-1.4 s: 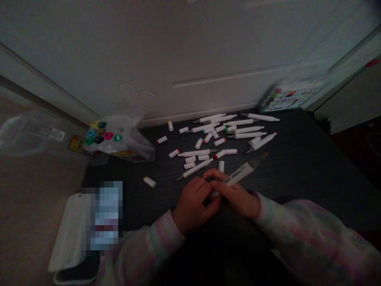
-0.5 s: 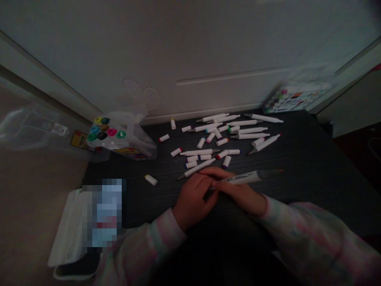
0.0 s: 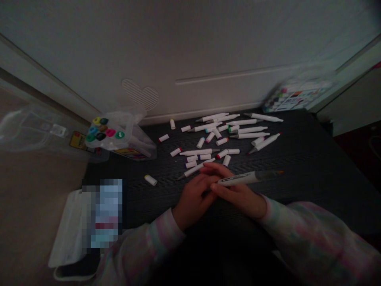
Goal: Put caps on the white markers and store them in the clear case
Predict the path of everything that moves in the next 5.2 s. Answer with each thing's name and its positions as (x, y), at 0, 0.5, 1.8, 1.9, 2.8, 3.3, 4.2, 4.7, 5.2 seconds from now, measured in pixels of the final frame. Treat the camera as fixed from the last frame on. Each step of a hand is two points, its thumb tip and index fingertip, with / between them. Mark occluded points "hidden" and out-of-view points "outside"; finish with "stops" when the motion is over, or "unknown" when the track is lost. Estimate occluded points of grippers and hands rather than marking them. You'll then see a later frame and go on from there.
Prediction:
white marker with orange tip: (244, 178) (238, 181) (238, 186) (238, 188) (227, 192) (230, 177) (219, 163) (215, 168) (206, 162)
left hand: (219, 191)/(223, 184) (219, 193)/(222, 183) (230, 194)/(222, 167) (233, 195)/(221, 165) (231, 199)/(209, 166) (224, 190)/(218, 167) (207, 171)/(215, 171) (213, 173)/(214, 176) (211, 171)/(212, 164)
right hand: (211, 188)/(205, 166) (220, 178)/(209, 176) (223, 188)/(216, 186) (218, 190)/(215, 193) (204, 187)/(218, 204) (211, 175)/(220, 190) (221, 152)/(217, 158) (213, 159)/(212, 162) (239, 143)/(233, 138)

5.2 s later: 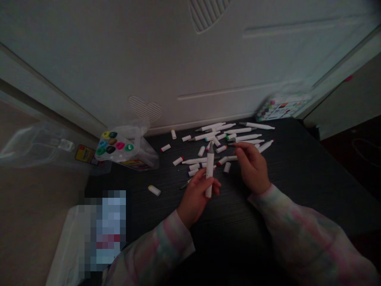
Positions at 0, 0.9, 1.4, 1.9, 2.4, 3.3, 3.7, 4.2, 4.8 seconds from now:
white marker with orange tip: (210, 170) (210, 175) (210, 175) (210, 175) (210, 176) (223, 180) stops
white cap with orange end: (221, 149) (221, 149) (220, 150) (222, 150) (229, 145) (237, 158) (235, 165) stops
left hand: (215, 178)/(215, 172) (214, 178)/(216, 175) (214, 179)/(216, 175) (214, 179)/(217, 175) (214, 180)/(216, 176) (224, 188)/(226, 188) stops
right hand: (238, 150)/(233, 146) (225, 155)/(222, 155) (225, 154)/(222, 155) (223, 156)/(220, 157) (231, 152)/(229, 149) (243, 149)/(233, 152) (237, 158)/(227, 155) (241, 153)/(225, 157) (238, 153)/(234, 163)

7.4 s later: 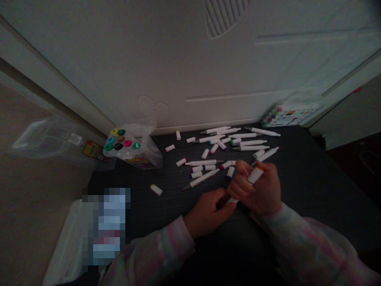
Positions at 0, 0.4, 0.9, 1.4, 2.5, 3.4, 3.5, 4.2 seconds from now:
white marker with orange tip: (243, 188) (244, 188) (240, 184) (236, 183) (230, 184) (225, 189) (225, 189) (214, 187)
white cap with orange end: (255, 175) (255, 176) (249, 171) (244, 169) (240, 165) (233, 164) (233, 165) (218, 170)
left hand: (235, 205)/(230, 210) (236, 206)/(230, 211) (233, 200)/(229, 208) (232, 199)/(229, 206) (231, 198)/(226, 187) (232, 201)/(228, 190) (233, 201)/(229, 191) (221, 188)/(224, 185)
right hand: (255, 162)/(251, 177) (254, 164)/(249, 175) (249, 157)/(243, 173) (249, 153)/(237, 171) (244, 153)/(235, 163) (222, 169)/(222, 172) (222, 169)/(222, 168) (219, 175)/(210, 174)

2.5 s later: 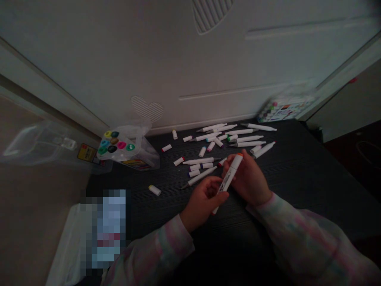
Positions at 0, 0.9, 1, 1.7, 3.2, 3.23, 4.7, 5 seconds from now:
white marker with orange tip: (227, 181) (222, 186) (223, 186) (212, 184) hidden hidden (117, 143) (117, 143)
white cap with orange end: (236, 162) (229, 161) (229, 162) (215, 168) hidden hidden (117, 143) (117, 143)
white marker with dark tip: (201, 160) (201, 160) (201, 160) (201, 160) (201, 160) (201, 160) (203, 153) (228, 160)
left hand: (229, 195)/(224, 184) (230, 198)/(226, 188) (230, 198)/(226, 188) (218, 186)/(222, 183) (119, 120)/(121, 122) (117, 119)/(120, 122) (197, 157)/(198, 154) (217, 166)/(221, 160)
right hand: (240, 149)/(231, 160) (219, 166)/(219, 169) (218, 167)/(219, 165) (216, 172)/(208, 172) (207, 183)/(207, 192) (207, 183)/(207, 192) (248, 148)/(249, 148) (232, 174)/(222, 162)

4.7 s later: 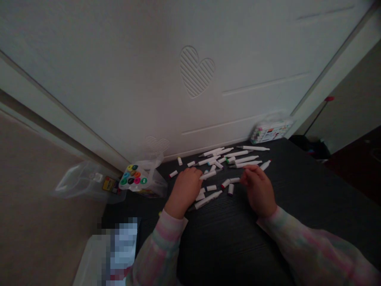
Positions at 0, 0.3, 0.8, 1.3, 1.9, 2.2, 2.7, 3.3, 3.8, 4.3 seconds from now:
white marker with dark tip: (206, 176) (226, 181) (239, 181) (247, 192) (251, 189) (252, 187) (239, 188) (229, 209) stops
left hand: (201, 180)/(202, 178) (218, 188)/(221, 182) (226, 201)/(229, 180) (242, 206)/(248, 193) (252, 214)/(258, 204) (245, 205)/(253, 192) (165, 170)/(165, 159) (171, 170)/(172, 163) (177, 170)/(177, 163) (182, 172)/(182, 164)
right hand: (244, 170)/(244, 169) (231, 194)/(222, 184) (245, 175)/(240, 180) (253, 189)/(245, 184) (255, 193)/(250, 192) (253, 183)/(250, 186) (240, 185)/(237, 188) (220, 209)/(221, 212) (219, 213)/(221, 215) (218, 213)/(221, 216)

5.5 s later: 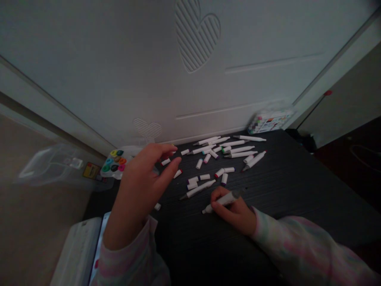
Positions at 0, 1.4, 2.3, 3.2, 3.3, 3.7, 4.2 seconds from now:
white marker with dark tip: (221, 201) (221, 202) (220, 203) (234, 179) (234, 176) (216, 165) (205, 169)
left hand: (178, 160)/(177, 152) (167, 153)/(169, 146) (174, 155)/(175, 147) (221, 191)/(234, 175) (220, 188)/(233, 173) (199, 170)/(205, 165) (194, 171)/(198, 169)
right hand: (211, 205)/(212, 207) (211, 207)/(212, 208) (211, 207)/(212, 208) (220, 180)/(220, 183) (219, 178)/(219, 181) (215, 181)/(214, 183) (214, 182)/(214, 186)

